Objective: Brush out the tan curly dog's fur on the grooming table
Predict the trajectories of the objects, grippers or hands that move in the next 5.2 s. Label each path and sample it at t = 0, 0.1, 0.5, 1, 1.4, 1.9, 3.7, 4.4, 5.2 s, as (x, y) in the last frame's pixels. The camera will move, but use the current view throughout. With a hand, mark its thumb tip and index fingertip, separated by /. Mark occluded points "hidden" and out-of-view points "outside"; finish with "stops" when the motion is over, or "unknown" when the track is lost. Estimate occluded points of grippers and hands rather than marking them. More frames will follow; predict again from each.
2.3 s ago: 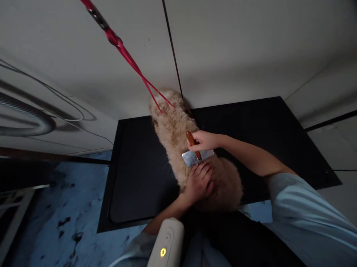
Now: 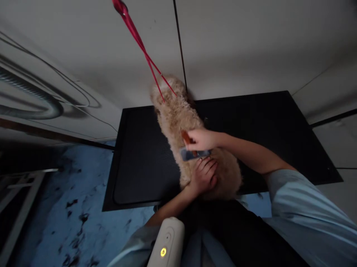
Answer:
slicker brush with wooden handle: (193, 151) (193, 134) (192, 112) (194, 152) (207, 122) (201, 151) hidden (216, 138) (216, 165)
tan curly dog: (189, 137) (188, 141) (189, 139) (185, 135) (187, 135) (186, 134) (183, 131) (185, 134) (184, 138)
left hand: (214, 176)/(218, 164) (216, 175)/(219, 163) (225, 167)/(223, 163) (229, 166)/(229, 167) (228, 177)/(227, 167) (221, 184)/(223, 174) (229, 183)/(231, 173) (212, 191)/(217, 187) (197, 187)/(193, 195)
right hand: (187, 136)/(189, 133) (187, 128)/(188, 128) (180, 121)/(182, 123) (187, 146)/(189, 143) (201, 128)/(201, 127) (196, 144)/(197, 142) unknown

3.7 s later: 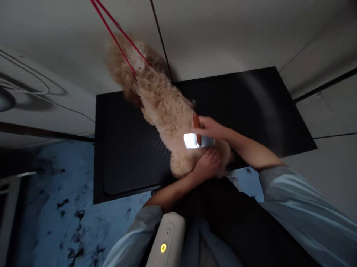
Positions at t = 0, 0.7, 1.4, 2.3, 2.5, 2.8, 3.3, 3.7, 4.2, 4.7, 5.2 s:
slicker brush with wooden handle: hidden (204, 119) (206, 145) (186, 140) (179, 109) (178, 107) (189, 146) (185, 119) (192, 153) (189, 133) (196, 128)
tan curly dog: (170, 115) (172, 118) (171, 121) (171, 130) (171, 130) (173, 128) (173, 124) (172, 125) (172, 124) (174, 129) (176, 127)
left hand: (220, 162)/(221, 153) (204, 171)/(209, 167) (189, 169)/(185, 176) (176, 171)/(172, 180) (178, 169)/(176, 178) (182, 167)/(180, 165) (200, 170)/(204, 164) (203, 172)/(207, 165) (210, 173)/(213, 165) (197, 169)/(197, 161) (192, 169)/(196, 169)

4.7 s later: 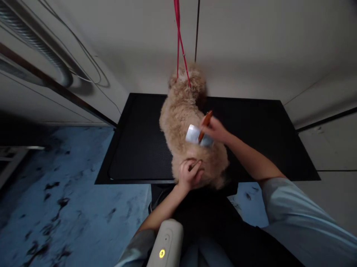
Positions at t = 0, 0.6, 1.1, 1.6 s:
slicker brush with wooden handle: (201, 133) (208, 130) (227, 147) (252, 148)
left hand: (200, 171)/(201, 163) (195, 170)/(198, 172) (182, 162)/(181, 167) (191, 144)/(194, 148)
right hand: (197, 126)/(199, 124) (205, 129)/(207, 128) (229, 147)/(229, 147) (261, 157)/(257, 157)

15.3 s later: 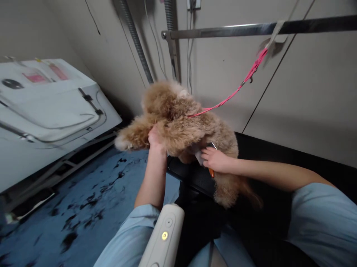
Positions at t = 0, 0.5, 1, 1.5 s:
slicker brush with wooden handle: (205, 155) (197, 146) (203, 151) (201, 146)

